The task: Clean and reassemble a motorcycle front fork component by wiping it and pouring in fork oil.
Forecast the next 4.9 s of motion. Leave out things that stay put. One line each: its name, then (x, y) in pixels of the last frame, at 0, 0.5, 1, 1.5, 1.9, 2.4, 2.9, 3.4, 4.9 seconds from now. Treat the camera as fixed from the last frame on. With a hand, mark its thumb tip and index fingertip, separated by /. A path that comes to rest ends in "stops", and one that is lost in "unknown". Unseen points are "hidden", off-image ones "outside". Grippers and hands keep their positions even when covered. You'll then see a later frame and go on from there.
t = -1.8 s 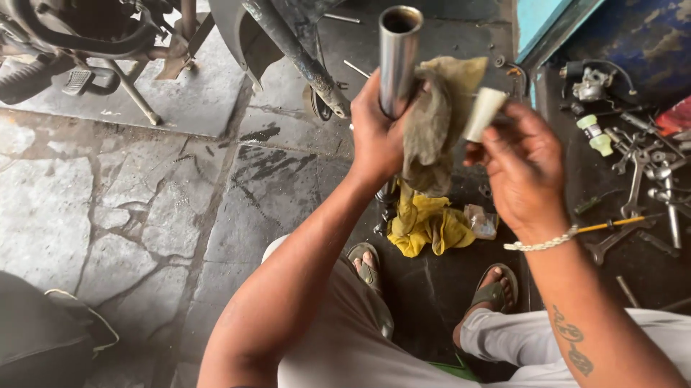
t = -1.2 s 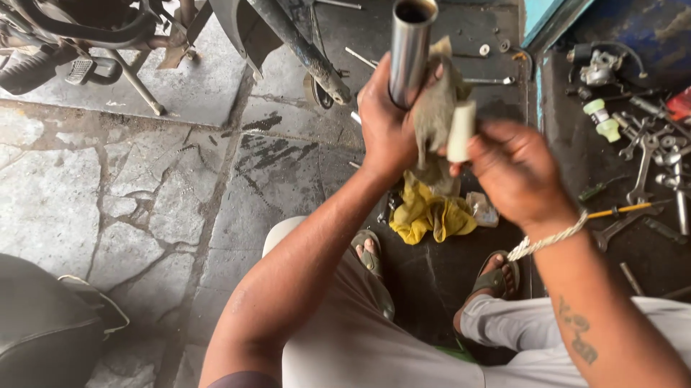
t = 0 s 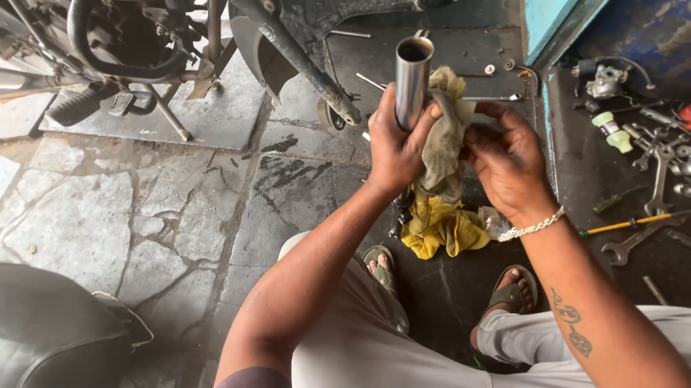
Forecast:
chrome fork tube: (410, 103) (379, 90) (408, 113) (385, 98) (408, 110) (387, 93) (410, 110) (456, 144) (460, 162)
white plastic spacer: hidden (415, 162) (422, 161) (428, 160) (443, 155) (462, 149) (443, 185) (491, 84) (522, 107)
dirty yellow-grey rag: (446, 131) (413, 106) (438, 139) (419, 116) (442, 139) (423, 121) (440, 130) (474, 185) (473, 208)
left hand: (440, 105)/(417, 96) (410, 87)/(391, 81) (439, 107)/(420, 94) (417, 89)/(396, 90) (439, 107)/(420, 95) (414, 85)/(393, 92) (437, 108)/(419, 106) (491, 141)/(462, 142) (498, 167)/(479, 156)
right hand: (470, 139)/(468, 109) (432, 169)/(426, 135) (448, 146)/(456, 104) (433, 167)/(430, 146) (457, 143)/(464, 117) (475, 154)/(454, 141) (465, 183)/(459, 163) (515, 84)/(498, 39) (575, 87)/(541, 64)

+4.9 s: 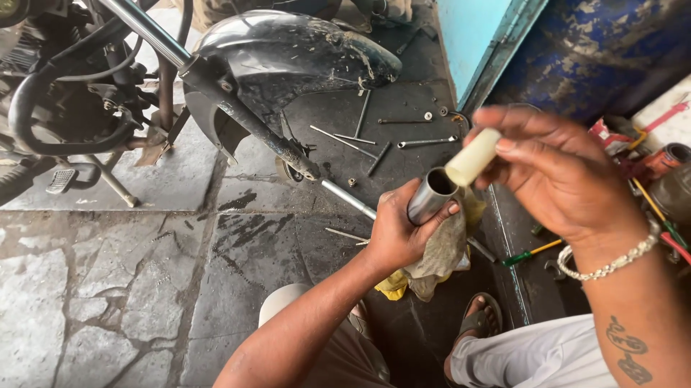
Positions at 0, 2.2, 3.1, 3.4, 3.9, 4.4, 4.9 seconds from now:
chrome fork tube: (425, 205) (487, 382) (421, 261) (386, 190) (361, 178) (368, 174) (352, 164)
white plastic spacer: (473, 157) outside (440, 242) (383, 149) (348, 135) (345, 113) (311, 98)
dirty yellow-grey rag: (443, 246) (533, 372) (457, 301) (464, 249) (406, 278) (414, 272) (418, 272)
left hand: (459, 207)/(441, 197) outside/(508, 374) (479, 285)/(463, 244) (442, 206)/(415, 147) (399, 166)/(389, 167) (404, 175)/(388, 192) (392, 165)/(377, 180)
right hand: (512, 141)/(483, 122) outside/(631, 377) (449, 329)/(444, 236) (467, 247)/(464, 227) (365, 296)/(373, 254) (365, 272)/(373, 252) (363, 285)/(372, 245)

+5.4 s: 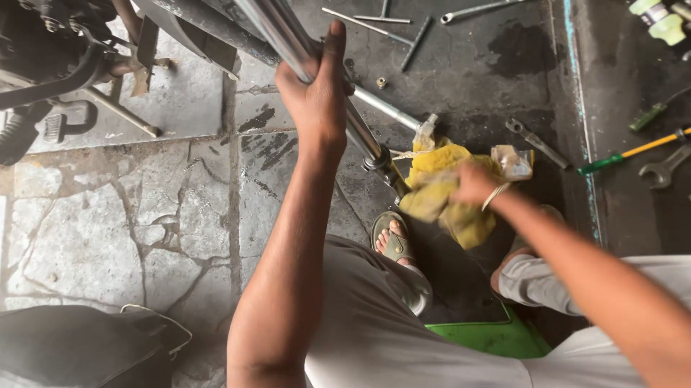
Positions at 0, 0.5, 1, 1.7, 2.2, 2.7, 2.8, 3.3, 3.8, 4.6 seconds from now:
chrome fork tube: (308, 67) (338, 79) (361, 63) (345, 60) (260, 208) (375, 192) (350, 204) (311, 124) (372, 89) (351, 49)
white plastic spacer: outside outside outside outside (103, 217) (185, 136) (200, 122) (267, 55) (361, 14) outside
dirty yellow-grey rag: (451, 203) (381, 172) (385, 157) (390, 162) (467, 139) (422, 8) outside (481, 94) (481, 43) (430, 108)
left hand: (339, 29)/(336, 67) (386, 97)/(395, 110) (406, 58)/(386, 79) (394, 38)/(387, 46) (318, 180)/(330, 198) (229, 231)/(246, 237) (215, 239)/(230, 243) (379, 86)/(363, 42) (450, 87)/(409, 1) (399, 49)/outside
right hand: (452, 197)/(446, 175) (373, 184)/(359, 148) (369, 155)/(374, 140) (374, 136)/(377, 91) (462, 129)/(480, 108) (374, 55)/(372, 49) (375, 48)/(371, 35) (511, 45)/(480, 31) (489, 15)/outside (455, 60)/(448, 25)

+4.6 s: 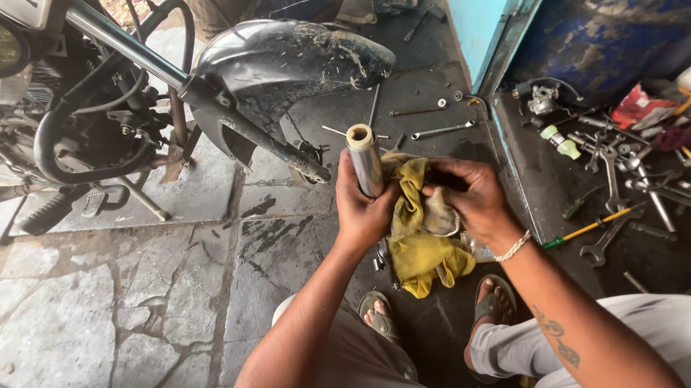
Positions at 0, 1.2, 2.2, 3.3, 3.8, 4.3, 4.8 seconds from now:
chrome fork tube: (370, 178) (352, 173) (369, 186) (369, 173) (369, 176) (376, 176) (372, 183)
white plastic spacer: (360, 137) (334, 135) (362, 149) (364, 133) (364, 136) (372, 138) (367, 143)
metal fork cap nut: hidden (420, 166) hidden hidden hidden hidden (442, 193)
left hand: (400, 180)/(376, 150) (379, 172)/(366, 156) (396, 180)/(394, 168) (398, 167)/(389, 159) (397, 168)/(387, 160) (406, 173)/(395, 162) (406, 182)/(388, 153)
right hand: (433, 188)/(428, 169) (438, 175)/(431, 161) (412, 211)/(410, 185) (418, 205)/(421, 181) (411, 206)/(414, 195) (432, 214)/(420, 200) (462, 206)/(454, 176)

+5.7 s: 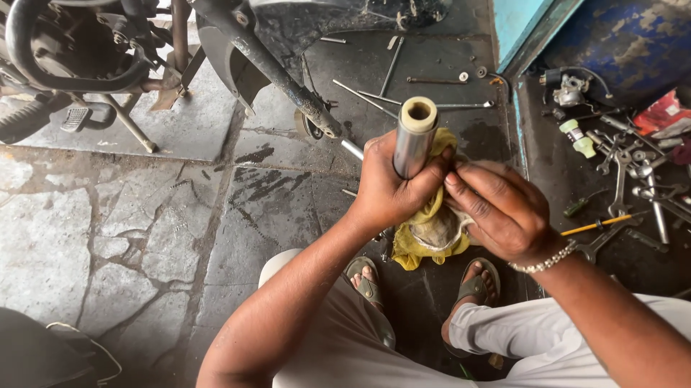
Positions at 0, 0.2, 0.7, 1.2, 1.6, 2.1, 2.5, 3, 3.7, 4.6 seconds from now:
chrome fork tube: (410, 156) (410, 153) (398, 150) (412, 161) (403, 143) (466, 153) (468, 152) (475, 152) (454, 170) (491, 173)
white plastic spacer: (418, 114) (418, 111) (400, 107) (418, 120) (407, 99) (487, 115) (488, 115) (495, 119) hidden hidden
dirty yellow-grey rag: (436, 205) (437, 209) (439, 211) (445, 217) (437, 205) (461, 238) (471, 228) (485, 225) (504, 208) (445, 242)
metal fork cap nut: (477, 194) (476, 199) (444, 192) (460, 167) (477, 139) (511, 85) (512, 92) (546, 74) hidden (564, 116)
left hand: (444, 162)/(440, 146) (444, 158)/(437, 143) (437, 137)/(425, 129) (453, 149)/(441, 138) (446, 136)/(431, 125) (510, 162)/(491, 151) (512, 157)/(491, 148) (512, 161)/(495, 149) (491, 193)/(476, 143) (507, 194)/(491, 191)
right hand: (448, 194)/(451, 168) (445, 194)/(454, 165) (463, 210)/(447, 188) (458, 195)/(457, 161) (475, 217)/(469, 188) (520, 106)/(503, 55) (516, 113)/(498, 67) (472, 107)/(467, 63) (450, 136)/(484, 117) (491, 130)/(504, 128)

